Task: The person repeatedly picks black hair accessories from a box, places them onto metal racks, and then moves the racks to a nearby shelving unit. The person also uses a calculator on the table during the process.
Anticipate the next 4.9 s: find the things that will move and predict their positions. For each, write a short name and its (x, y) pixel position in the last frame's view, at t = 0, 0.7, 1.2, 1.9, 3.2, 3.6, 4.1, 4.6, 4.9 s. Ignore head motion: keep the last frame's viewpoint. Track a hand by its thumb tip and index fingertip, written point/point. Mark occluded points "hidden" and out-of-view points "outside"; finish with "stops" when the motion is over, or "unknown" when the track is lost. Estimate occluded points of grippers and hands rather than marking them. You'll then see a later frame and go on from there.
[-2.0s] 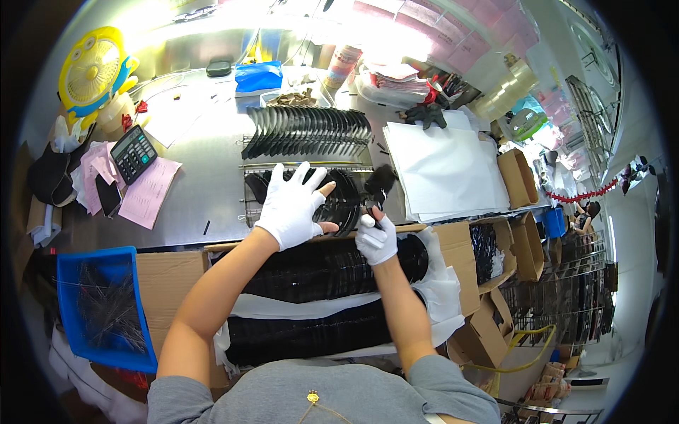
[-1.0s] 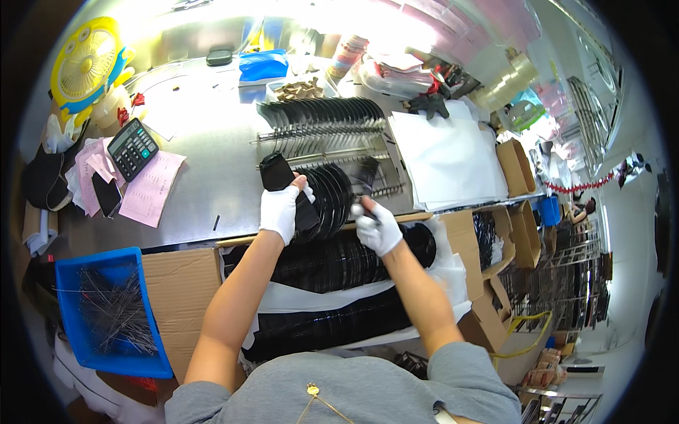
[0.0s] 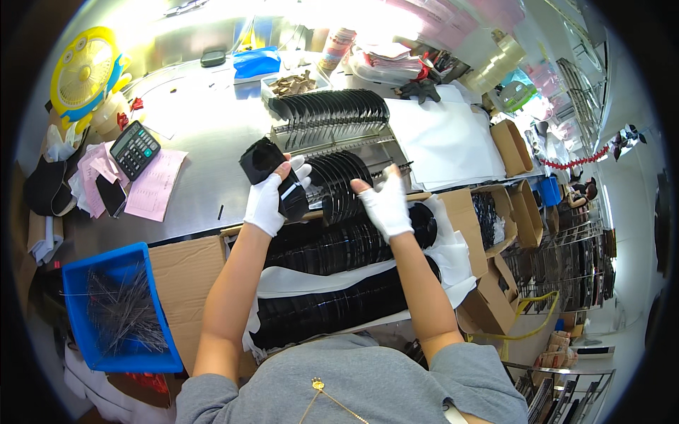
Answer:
stack of curved black hair accessories: (276, 178) (272, 183) (287, 184) (325, 186) (424, 271) (412, 282) stops
stack of curved black hair accessories: (329, 108) (329, 108) (329, 108) (329, 108) (329, 108) (329, 108) (329, 108) (334, 118) (347, 119)
left hand: (290, 167)/(292, 162) (284, 171)/(291, 169) (271, 170)/(278, 167) (277, 172)/(289, 174) (398, 300)/(402, 267) (402, 301)/(405, 271) (373, 201)/(358, 187) (369, 208)/(361, 192) (364, 213)/(357, 198)
right hand: (352, 177)/(387, 166) (319, 195)/(341, 187) (320, 193)/(317, 194) (367, 185)/(353, 170) (436, 273)/(448, 265) (435, 260)/(443, 247) (363, 114)/(374, 106) (374, 124)/(370, 125) (393, 125)/(389, 132)

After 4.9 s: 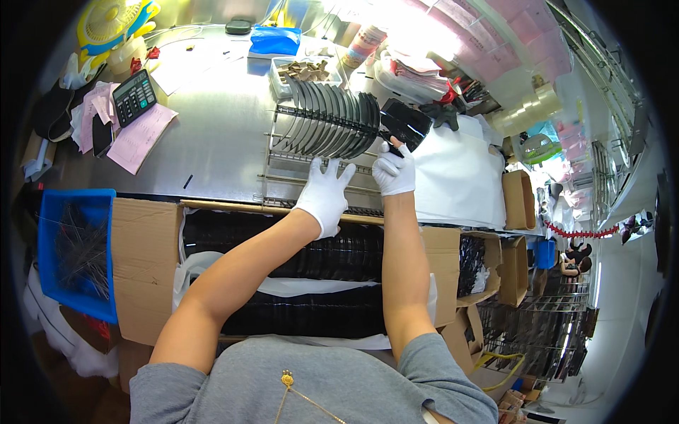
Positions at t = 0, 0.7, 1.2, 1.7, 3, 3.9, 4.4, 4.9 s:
stack of curved black hair accessories: (345, 120) (319, 153) (294, 154) (285, 150) (299, 182) (382, 244) (361, 252) (361, 252)
small bunch of curved black hair accessories: hidden hidden hidden hidden hidden (410, 246) (386, 235) (140, 292)
left hand: (335, 224)/(332, 206) (339, 148)/(342, 144) (303, 147)/(298, 141) (298, 137)/(305, 133) (298, 184)/(304, 174) (206, 234)/(182, 223) (236, 236)/(191, 221) (147, 278)/(151, 271)
right hand: (394, 139)/(387, 146) (335, 165)/(333, 171) (341, 123)/(353, 126) (346, 113)/(345, 111) (315, 175)/(317, 168) (405, 256)/(418, 252) (378, 246)/(392, 236) (201, 266)/(194, 252)

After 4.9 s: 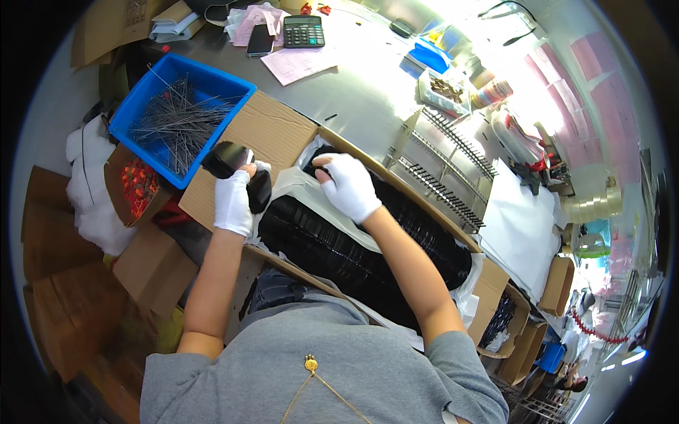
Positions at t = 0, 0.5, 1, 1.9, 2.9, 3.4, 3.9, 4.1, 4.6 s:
black desktop calculator: (303, 32) (303, 32) (303, 32) (304, 27) (357, 101) (361, 104) stops
small bunch of curved black hair accessories: (238, 173) (324, 158) (319, 176) (311, 160) stops
left hand: (259, 163)/(264, 160) (334, 161)/(316, 151) (339, 143)/(313, 141) (328, 42)/(304, 26) (351, 74)/(352, 72) (357, 84)/(359, 80) stops
right hand: (313, 182)/(312, 170) (324, 187)/(331, 183) (339, 195)/(350, 168) (344, 201)/(352, 179) (366, 110)/(381, 96) (376, 109)/(382, 106) (358, 131)/(355, 117) (359, 129)/(358, 117) (359, 123)/(356, 111)

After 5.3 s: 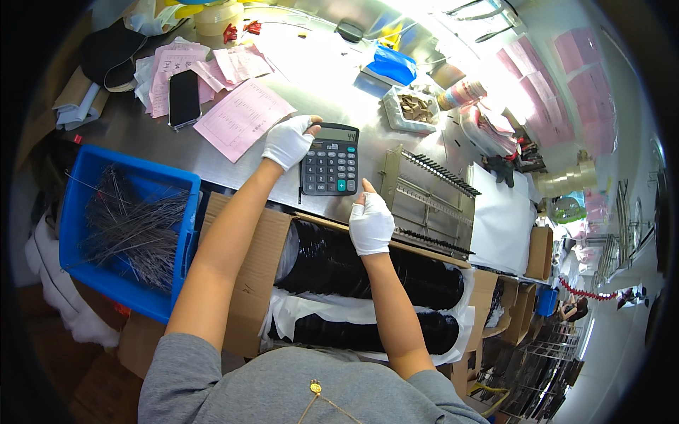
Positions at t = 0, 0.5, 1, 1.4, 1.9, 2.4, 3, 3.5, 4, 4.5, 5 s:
black desktop calculator: (330, 160) (331, 160) (332, 160) (333, 160) (285, 127) stops
metal slotted rack: (429, 202) (429, 202) (429, 202) (429, 202) (429, 202) (429, 202) (429, 199) (427, 201) (450, 218) (530, 300) (532, 286)
thin metal rod: hidden hidden hidden hidden hidden hidden hidden hidden hidden (512, 272) (489, 261)
left hand: (317, 127)/(318, 120) (316, 127)/(317, 120) (315, 126)/(315, 120) (309, 123)/(310, 118) (224, 94)/(215, 91) (379, 207)/(395, 182) (378, 194)/(392, 175) (377, 196)/(389, 176) (418, 191)/(422, 162) (521, 268)/(512, 258) (489, 228)/(487, 235)
right hand: (359, 194)/(360, 185) (348, 200)/(352, 185) (342, 210)/(349, 189) (342, 214)/(345, 199) (380, 279)/(382, 270) (392, 331)/(404, 315) (371, 349)/(373, 338) (380, 351)/(381, 341) (397, 344)/(398, 335) (529, 318)/(532, 315) (537, 295)/(534, 297)

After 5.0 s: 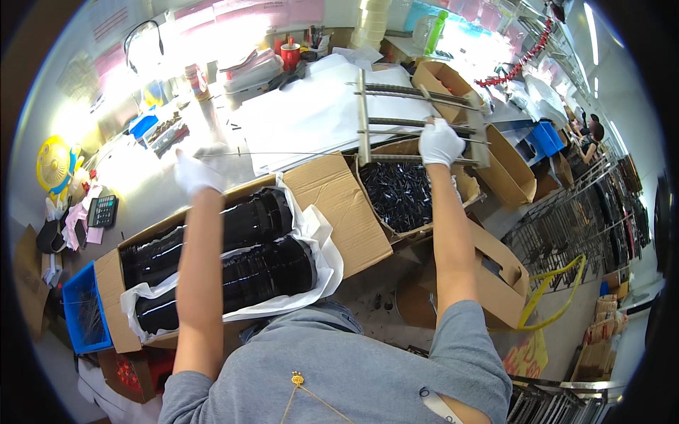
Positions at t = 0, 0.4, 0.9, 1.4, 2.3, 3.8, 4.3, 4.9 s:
metal slotted rack: (422, 119) (411, 143) (467, 221) (443, 296) (467, 413) outside stops
thin metal rod: (271, 153) (340, 121) (85, 357) hidden hidden hidden hidden hidden
left hand: (197, 140)/(213, 144) (285, 126)/(295, 130) (79, 391)/(79, 391) (85, 281)/(79, 282) (142, 246)/(135, 234) (289, 210)/(281, 193) (294, 206)/(288, 189) (298, 203)/(293, 187)
right hand: (427, 118)/(430, 125) (428, 144)/(433, 143) (472, 246)/(474, 249) (450, 295)/(440, 301) (468, 415)/outside outside stops

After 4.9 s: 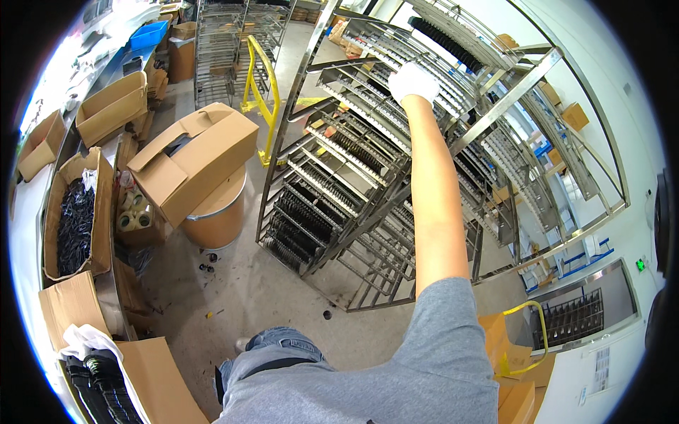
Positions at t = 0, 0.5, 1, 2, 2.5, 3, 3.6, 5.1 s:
left hand: (82, 343)/(73, 343) (101, 385)/(90, 383) outside outside outside outside outside outside
right hand: (391, 75)/(404, 80) (394, 74)/(403, 77) (399, 68)/(415, 63) (395, 77)/(408, 79) (395, 82)/(408, 82) (141, 244)/(131, 235) unknown

